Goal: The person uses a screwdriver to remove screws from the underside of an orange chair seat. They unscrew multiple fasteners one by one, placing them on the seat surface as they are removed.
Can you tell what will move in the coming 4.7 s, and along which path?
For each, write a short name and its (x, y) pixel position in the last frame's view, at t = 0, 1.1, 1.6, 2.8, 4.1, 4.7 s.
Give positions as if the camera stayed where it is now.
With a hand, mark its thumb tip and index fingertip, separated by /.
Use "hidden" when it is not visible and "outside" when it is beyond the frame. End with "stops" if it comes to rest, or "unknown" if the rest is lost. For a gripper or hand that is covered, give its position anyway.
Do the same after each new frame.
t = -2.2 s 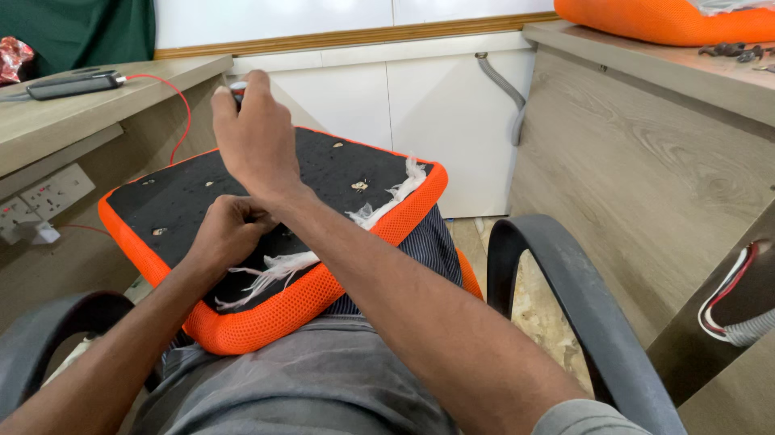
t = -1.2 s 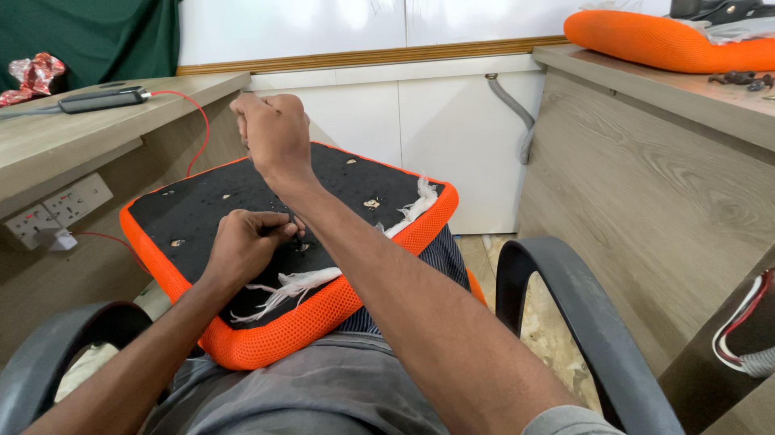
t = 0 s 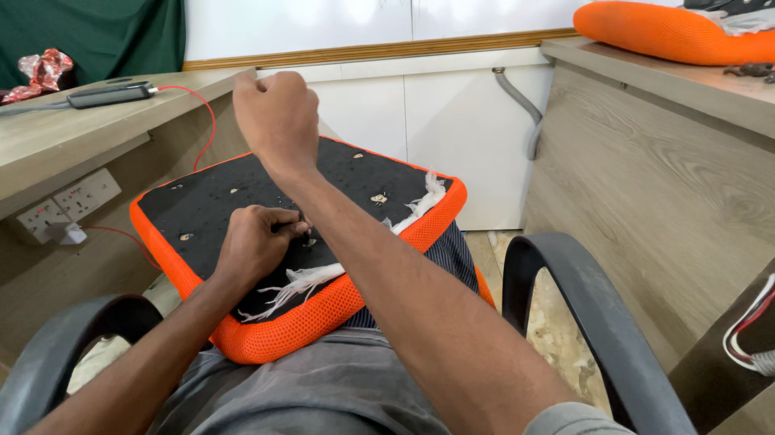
red and black screwdriver: (283, 172) (284, 176) (288, 175) (313, 168) (323, 171) (314, 171)
left hand: (299, 227)/(303, 217) (301, 231)/(302, 222) (301, 230)/(302, 221) (314, 238)/(311, 225) (316, 230)/(311, 227) (311, 240)/(310, 227)
right hand: (248, 78)/(253, 123) (228, 101)/(257, 130) (263, 108)/(270, 96) (291, 129)/(322, 135) (306, 122)/(318, 118) (289, 131)/(296, 102)

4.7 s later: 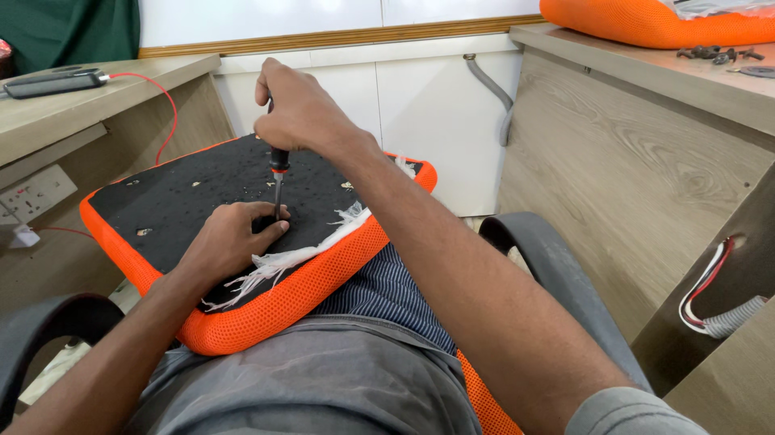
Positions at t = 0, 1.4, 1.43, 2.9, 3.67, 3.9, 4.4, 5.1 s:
orange chair seat with black underside: (258, 220) (257, 220) (257, 219) (257, 221) (256, 219) (258, 220) (270, 216) (274, 217)
red and black screwdriver: (280, 157) (280, 158) (281, 158) (299, 163) (416, 137) (430, 157) (434, 176) (439, 193)
left hand: (281, 229)/(280, 216) (284, 227)/(282, 214) (283, 228)/(282, 215) (283, 229)/(280, 216) (248, 223)/(260, 218) (256, 230)/(262, 226) (267, 233)/(267, 226) (237, 235)/(238, 225)
right hand: (250, 115)/(256, 85) (257, 118)/(295, 113) (260, 116)/(295, 117) (287, 134)/(321, 131) (418, 136)/(423, 137) (426, 156)/(427, 158) (417, 158)/(425, 164) (433, 193)/(436, 206)

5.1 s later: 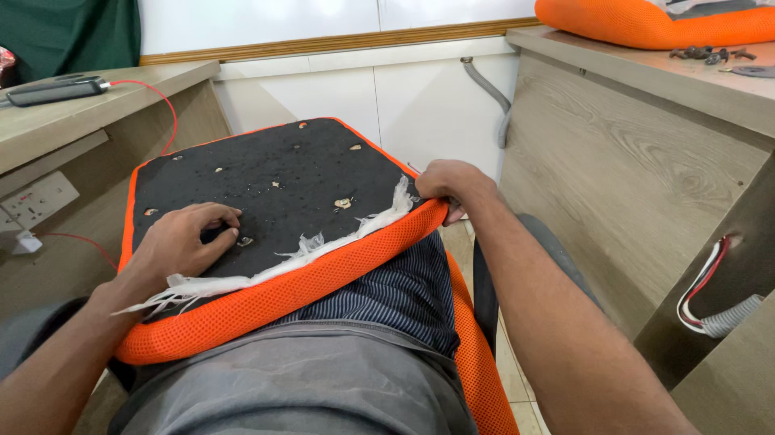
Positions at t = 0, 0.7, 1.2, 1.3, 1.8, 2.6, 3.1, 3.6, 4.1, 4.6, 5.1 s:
orange chair seat with black underside: (272, 217) (277, 212) (294, 203) (289, 204) (272, 196) (258, 206) (256, 210) (265, 209) (270, 220) (279, 215) (274, 223)
red and black screwdriver: (438, 191) (440, 189) (455, 198) (447, 202) (413, 207) (411, 195) (433, 176) (426, 140) (462, 167) (434, 156) (340, 158)
left hand: (235, 235)/(236, 226) (196, 213)/(160, 206) (225, 167)/(219, 158) (243, 165)/(241, 160) (244, 296)/(276, 233) (103, 268)/(151, 249) (125, 223)/(112, 224) (148, 237)/(149, 249) (140, 227)/(140, 213) (231, 209)/(233, 189) (261, 228)/(277, 211)
right hand: (432, 191)/(435, 204) (430, 184)/(434, 183) (426, 188)/(449, 200) (415, 188)/(440, 202) (396, 196)/(402, 211) (380, 171)/(395, 192) (400, 151)/(415, 163) (413, 131)/(416, 136) (437, 193)/(469, 190) (424, 182)/(429, 172) (342, 136)/(357, 113)

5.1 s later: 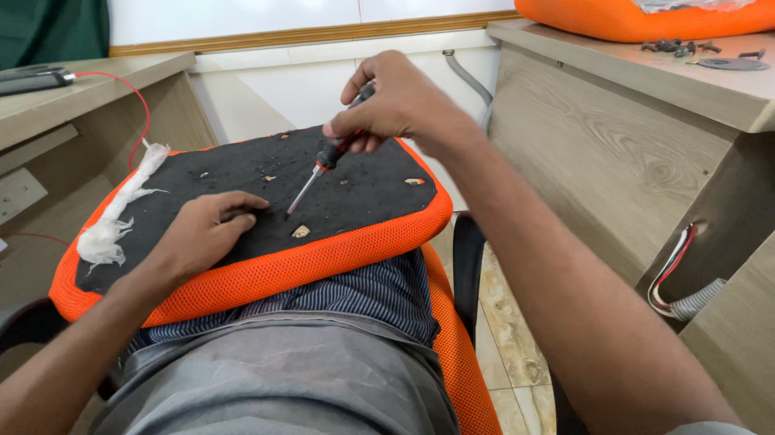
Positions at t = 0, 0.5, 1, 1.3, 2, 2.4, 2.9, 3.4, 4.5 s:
red and black screwdriver: (333, 150) (325, 141) (302, 142) (298, 141) (265, 151) (265, 147) (284, 142) stops
left hand: (251, 221)/(268, 204) (298, 219)/(309, 208) (303, 226)/(309, 220) (302, 223)/(310, 217) (298, 232)/(304, 225) (300, 230)/(302, 224) (294, 197)/(310, 202) (301, 204)/(310, 207) (301, 208)/(311, 205)
right hand: (335, 128)/(350, 105) (316, 105)/(334, 88) (273, 76)/(302, 76) (251, 58)/(270, 93) (252, 63)/(255, 71) (219, 120)/(231, 96) (272, 103)/(278, 90) (269, 113)/(277, 98) (271, 101)/(279, 97)

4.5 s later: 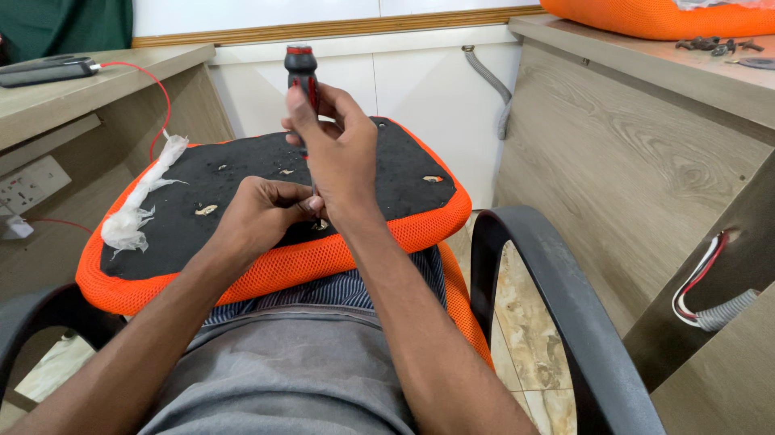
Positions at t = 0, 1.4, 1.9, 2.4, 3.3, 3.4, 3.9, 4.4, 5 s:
red and black screwdriver: (308, 135) (308, 134) (304, 134) (303, 136) (313, 131) stops
right hand: (293, 94)/(300, 91) (301, 105)/(294, 97) (293, 121)/(297, 111) (301, 110)/(293, 100) (314, 115)/(311, 100) (319, 110)/(313, 103) (309, 109)/(310, 108) (315, 111)/(317, 107) (311, 110)/(312, 100)

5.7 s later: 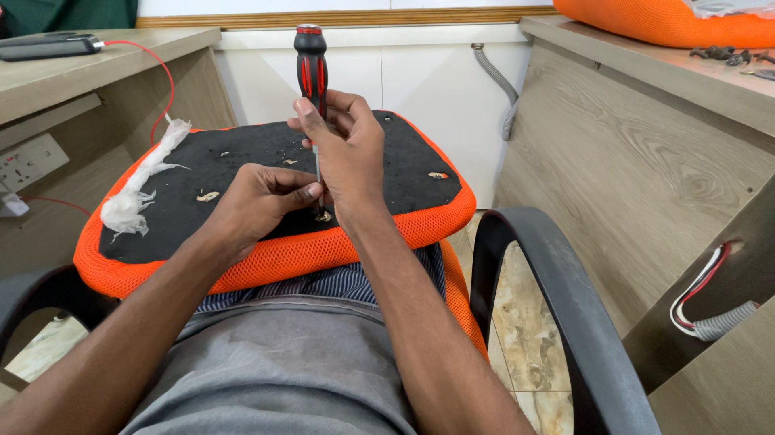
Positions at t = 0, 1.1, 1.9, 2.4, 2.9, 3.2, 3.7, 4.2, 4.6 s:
right hand: (301, 103)/(312, 98) (321, 103)/(304, 92) (320, 93)/(303, 93) (321, 87)/(306, 95) (314, 100)/(322, 98) (312, 100)/(312, 96) (318, 93)/(312, 96) (309, 100)/(311, 104) (311, 98)/(323, 94)

